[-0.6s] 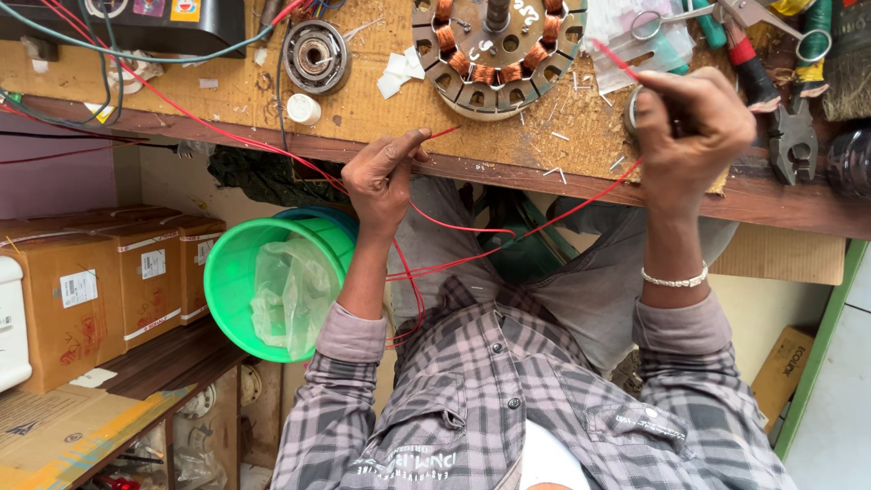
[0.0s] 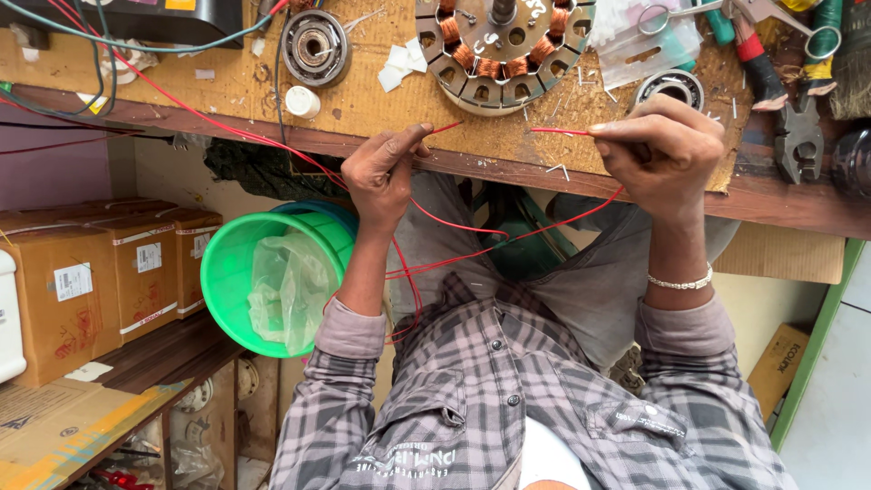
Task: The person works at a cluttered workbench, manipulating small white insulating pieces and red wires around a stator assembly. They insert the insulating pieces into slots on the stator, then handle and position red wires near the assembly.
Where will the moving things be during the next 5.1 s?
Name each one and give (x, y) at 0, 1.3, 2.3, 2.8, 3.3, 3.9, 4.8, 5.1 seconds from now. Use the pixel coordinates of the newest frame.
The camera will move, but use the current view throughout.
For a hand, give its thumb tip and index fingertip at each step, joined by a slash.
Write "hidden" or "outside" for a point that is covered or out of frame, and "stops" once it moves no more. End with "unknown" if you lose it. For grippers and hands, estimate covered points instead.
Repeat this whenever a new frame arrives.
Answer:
right hand: (597, 134)/(604, 124) (598, 132)/(609, 122) (646, 87)/(649, 79) (640, 96)/(641, 90) (638, 92)/(643, 82) (595, 138)/(604, 129) (628, 100)/(634, 93) (602, 140)/(617, 128)

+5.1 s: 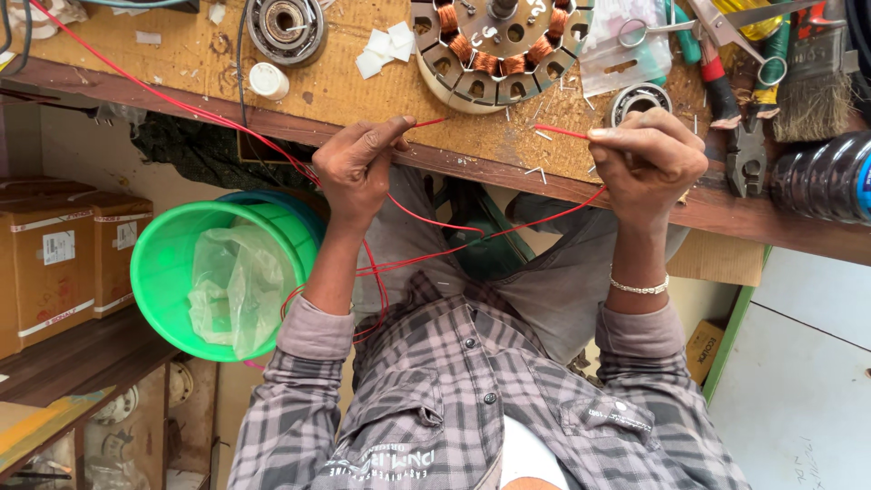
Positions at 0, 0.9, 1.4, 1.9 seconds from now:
red wire lead: (425, 124) (430, 120) (419, 134) (411, 240)
red wire lead: (531, 225) (550, 216) (565, 228) (547, 246)
left hand: (391, 133)/(407, 113) (392, 133)/(409, 112) (398, 155)/(407, 135) (509, 314)/(516, 296)
right hand: (588, 140)/(604, 129) (634, 100)/(639, 93) (696, 150)/(721, 124) (549, 260)/(571, 257)

